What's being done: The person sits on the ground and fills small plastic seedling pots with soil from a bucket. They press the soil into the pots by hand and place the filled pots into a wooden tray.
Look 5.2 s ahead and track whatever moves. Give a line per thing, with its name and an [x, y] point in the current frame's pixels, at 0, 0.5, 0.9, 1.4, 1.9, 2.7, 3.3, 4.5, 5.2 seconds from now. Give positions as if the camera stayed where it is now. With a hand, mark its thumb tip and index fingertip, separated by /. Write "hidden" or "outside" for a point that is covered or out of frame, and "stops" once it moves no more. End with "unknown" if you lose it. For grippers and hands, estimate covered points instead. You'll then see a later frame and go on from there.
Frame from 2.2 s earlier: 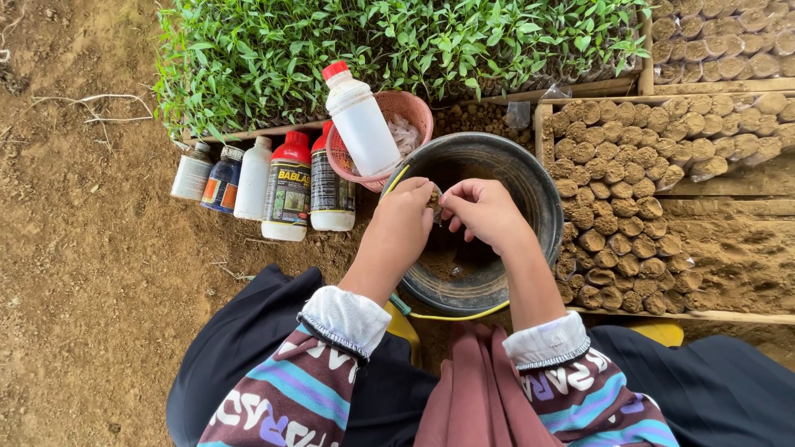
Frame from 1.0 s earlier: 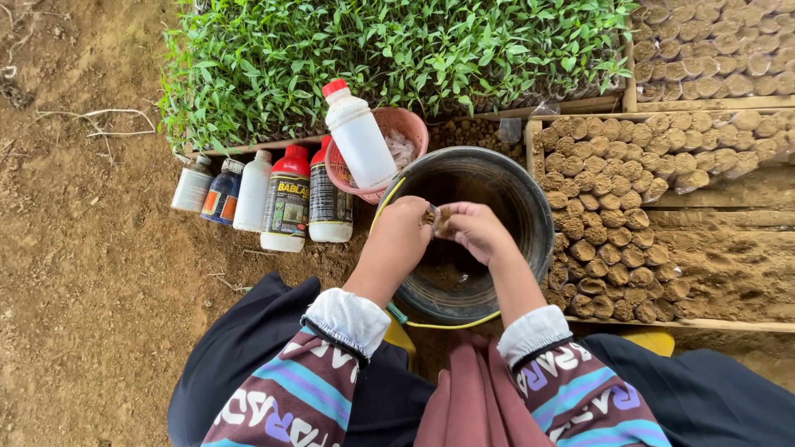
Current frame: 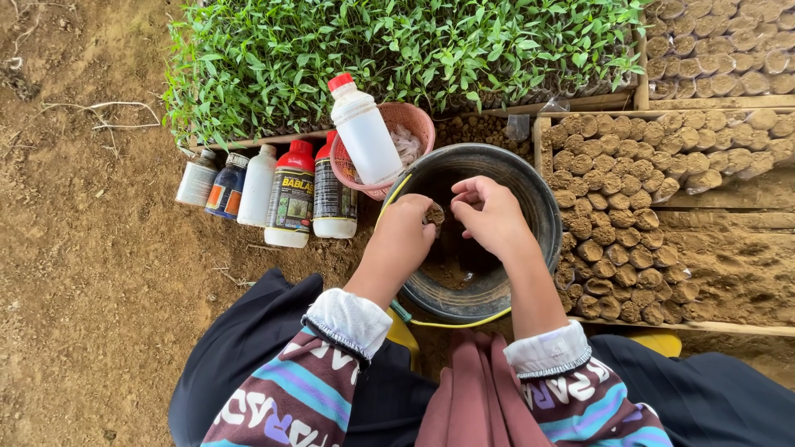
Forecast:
right hand: [457, 207]/[455, 192] [445, 217]/[443, 203] [455, 212]/[447, 203] [440, 279]/[431, 270] [446, 240]/[436, 233] [455, 221]/[430, 200] [458, 218]/[447, 206] [441, 249]/[434, 244] [457, 211]/[449, 198]

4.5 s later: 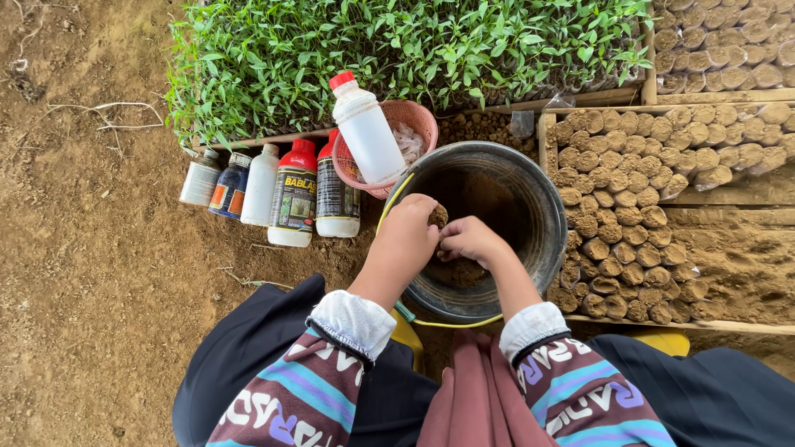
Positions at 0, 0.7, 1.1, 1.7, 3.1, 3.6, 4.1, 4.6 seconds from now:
right hand: [443, 246]/[437, 242] [460, 208]/[452, 195] [454, 203]/[445, 190] [453, 210]/[441, 199] [460, 199]/[457, 193] [449, 203]/[441, 201] stops

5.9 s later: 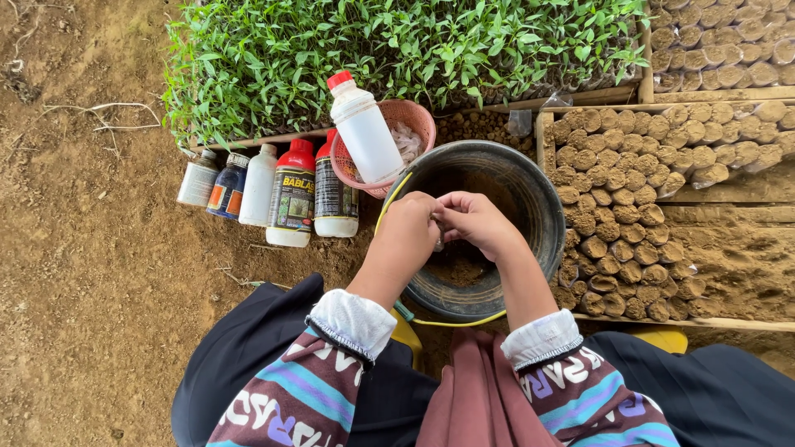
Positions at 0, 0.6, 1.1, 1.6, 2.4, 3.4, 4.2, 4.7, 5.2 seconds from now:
small clear plastic seedling pot: [439, 223] [441, 207] [448, 207] [456, 208] [467, 218] [457, 208] [450, 215] stops
left hand: [427, 222]/[441, 211] [430, 216]/[443, 191] [444, 234]/[442, 178] [452, 230]/[455, 209] [471, 238]/[472, 211] [469, 228]/[466, 198] [459, 229]/[455, 207] stops
right hand: [432, 209]/[430, 212] [446, 208]/[447, 194] [459, 209]/[457, 190] [473, 203]/[471, 188] [483, 195]/[471, 186] [492, 192]/[480, 183] [453, 254]/[456, 246] [457, 247]/[452, 239] [448, 263]/[447, 255]

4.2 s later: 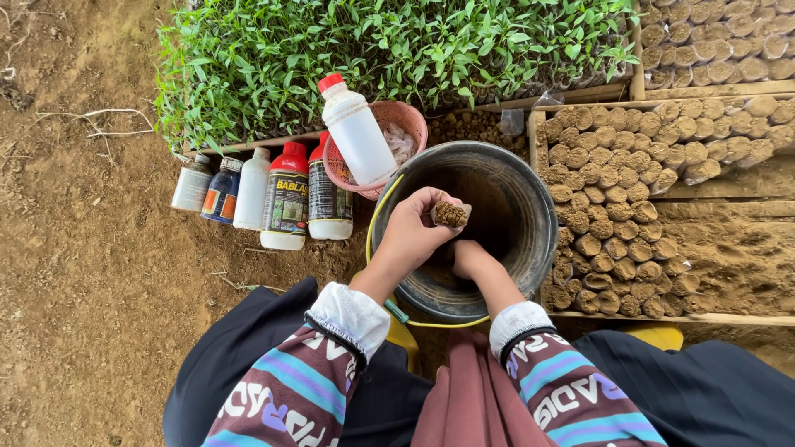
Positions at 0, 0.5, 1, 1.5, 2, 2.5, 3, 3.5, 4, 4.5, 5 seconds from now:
right hand: [455, 254]/[457, 247] [458, 248]/[453, 239] [449, 263]/[449, 256] [444, 257]/[444, 248] [445, 257]/[445, 245] [443, 261]/[440, 248] [445, 260]/[443, 249] [444, 258]/[444, 249] [444, 259]/[446, 251] stops

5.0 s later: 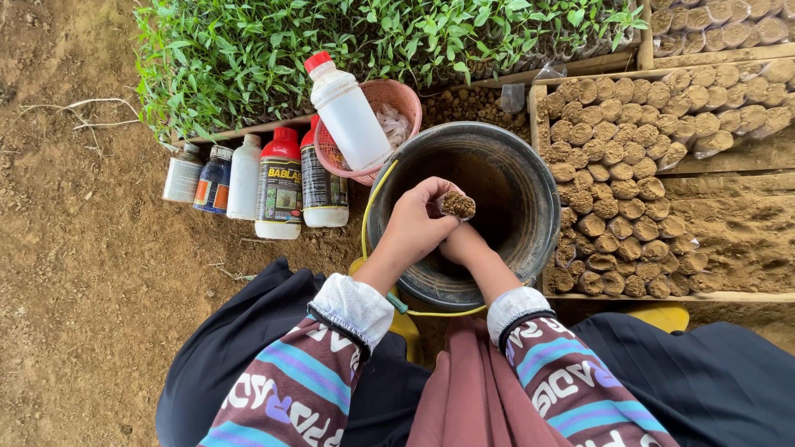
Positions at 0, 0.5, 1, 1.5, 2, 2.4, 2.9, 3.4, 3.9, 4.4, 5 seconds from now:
left hand: [453, 219]/[460, 199] [455, 220]/[463, 199] [454, 220]/[462, 200] [453, 221]/[462, 201] [453, 222]/[462, 201] [456, 221]/[464, 200] [458, 220]/[461, 193] [462, 218]/[469, 188] stops
right hand: [440, 249]/[442, 242] [440, 250]/[442, 244] [440, 251]/[441, 245] [440, 250]/[441, 246] [440, 251]/[441, 247] [439, 253]/[441, 249] [441, 254]/[442, 251] [452, 255]/[449, 255] [441, 266]/[435, 256] [457, 203]/[450, 185] [458, 155]/[445, 159]

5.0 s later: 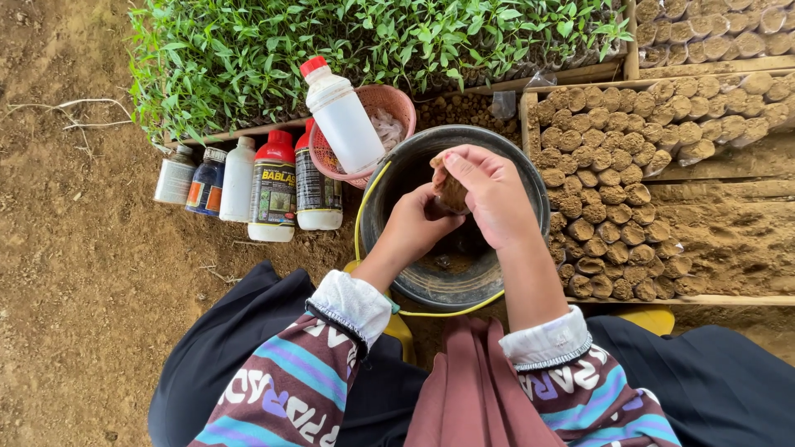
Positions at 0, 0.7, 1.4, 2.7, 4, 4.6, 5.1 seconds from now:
small clear plastic seedling pot: [450, 201] [443, 196] [450, 196] [443, 193] [447, 199] [446, 194] [455, 185]
left hand: [460, 219]/[456, 204] [459, 209]/[453, 189] [460, 211]/[454, 184] [455, 206]/[446, 175] [454, 212]/[449, 186] [454, 210]/[447, 179] [456, 200]/[455, 172]
right hand: [450, 157]/[437, 160] [440, 188]/[445, 161] [453, 197]/[448, 179] [410, 241]/[406, 227] [459, 144]/[446, 145] [451, 158]/[443, 158] [436, 192]/[452, 161]

